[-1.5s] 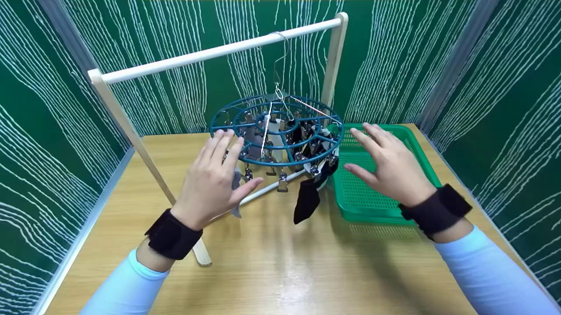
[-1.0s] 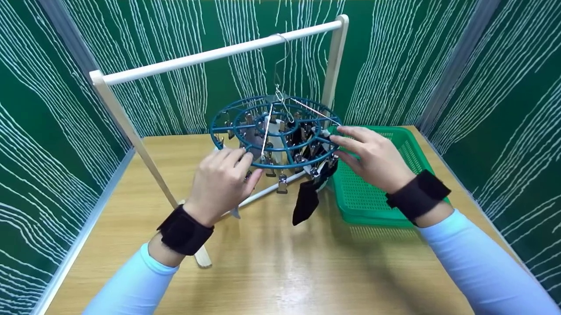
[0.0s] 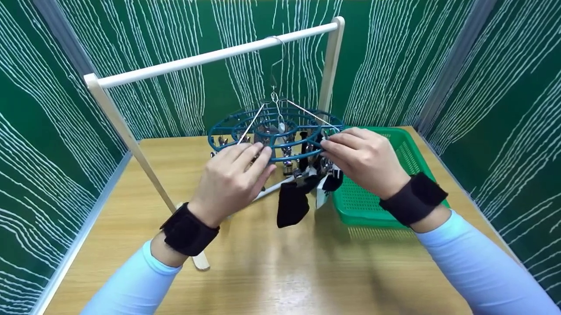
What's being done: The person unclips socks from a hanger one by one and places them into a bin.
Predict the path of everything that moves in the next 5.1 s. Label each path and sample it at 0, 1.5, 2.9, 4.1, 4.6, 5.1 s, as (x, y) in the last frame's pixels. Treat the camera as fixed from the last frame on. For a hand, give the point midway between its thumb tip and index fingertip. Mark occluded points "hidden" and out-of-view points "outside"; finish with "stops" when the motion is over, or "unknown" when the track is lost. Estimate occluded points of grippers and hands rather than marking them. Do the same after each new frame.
left hand: (282, 156) (280, 169) (297, 177) (298, 177) (296, 178) (294, 176)
right hand: (333, 147) (330, 146) (340, 170) (297, 209) (300, 209) (308, 217)

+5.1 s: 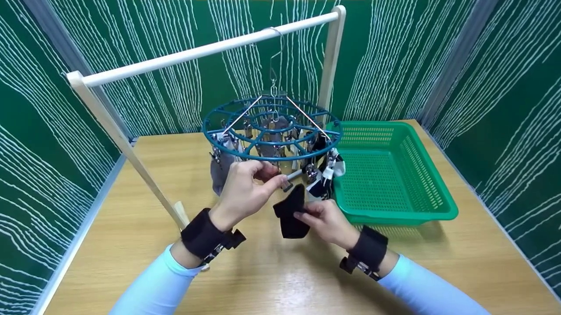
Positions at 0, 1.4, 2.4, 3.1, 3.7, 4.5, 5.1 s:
plain black sock: (292, 214) (352, 177) (364, 146) (354, 170) (355, 181) (361, 181) (361, 181)
right hand: (309, 217) (369, 173) (385, 143) (380, 165) (376, 176) (363, 133) (352, 134)

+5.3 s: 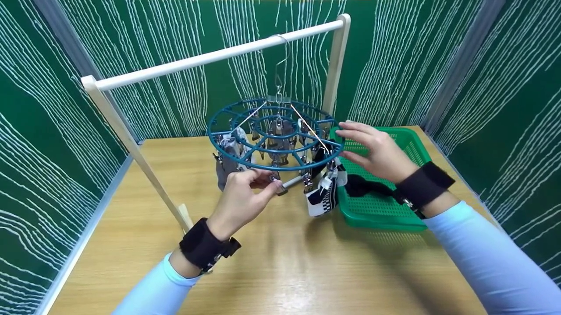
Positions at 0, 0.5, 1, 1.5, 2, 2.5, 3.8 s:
left hand: (290, 180) (285, 181) (277, 171) (289, 162) (265, 159) (249, 153) (242, 148)
right hand: (351, 142) (348, 142) (350, 140) (349, 139) (344, 142) (337, 145) (341, 148)

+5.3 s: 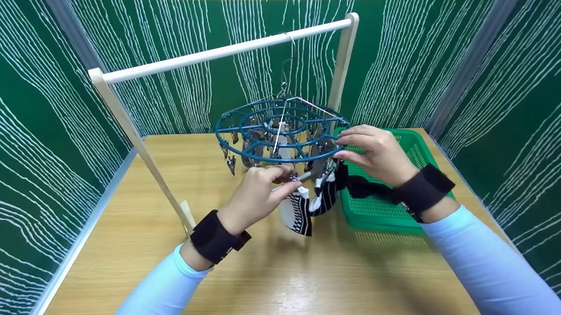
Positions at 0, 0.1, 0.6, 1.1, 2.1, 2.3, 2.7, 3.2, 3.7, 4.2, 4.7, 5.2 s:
black and white checkered sock: (296, 213) (296, 213) (296, 213) (296, 213) (287, 209) (291, 216) (293, 210) (296, 213) (298, 214) (305, 226) (316, 227) (345, 214)
right hand: (348, 149) (348, 149) (347, 151) (359, 165) (311, 208) (307, 208) (306, 215) (309, 214) (315, 216) (320, 211) (331, 208) (359, 194)

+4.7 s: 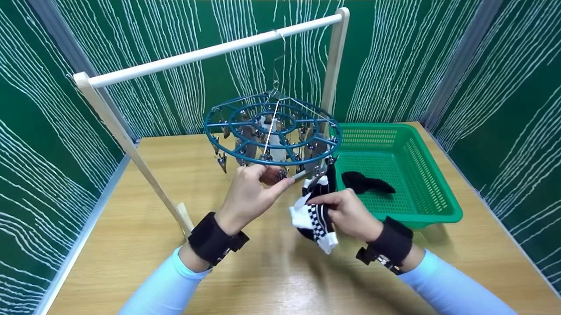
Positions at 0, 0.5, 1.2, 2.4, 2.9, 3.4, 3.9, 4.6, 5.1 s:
black and white checkered sock: (314, 225) (341, 210) (376, 164) (365, 182) (360, 192) stops
left hand: (299, 176) (296, 175) (294, 174) (293, 175) (294, 176) (293, 176) (291, 176) (289, 175) (280, 171)
right hand: (329, 205) (356, 189) (392, 146) (383, 171) (380, 188) (370, 176) (360, 145) (339, 146) (342, 140)

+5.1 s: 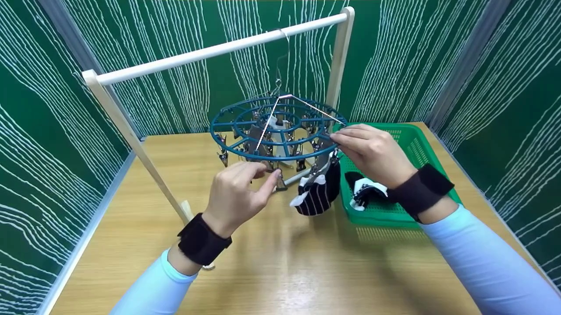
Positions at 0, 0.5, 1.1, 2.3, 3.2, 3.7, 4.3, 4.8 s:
left hand: (284, 171) (296, 153) (278, 150) (263, 148) (293, 172) (300, 176) (299, 179) (297, 180)
right hand: (345, 140) (344, 141) (340, 144) (337, 148) (335, 148) (335, 150) (338, 159) (329, 190)

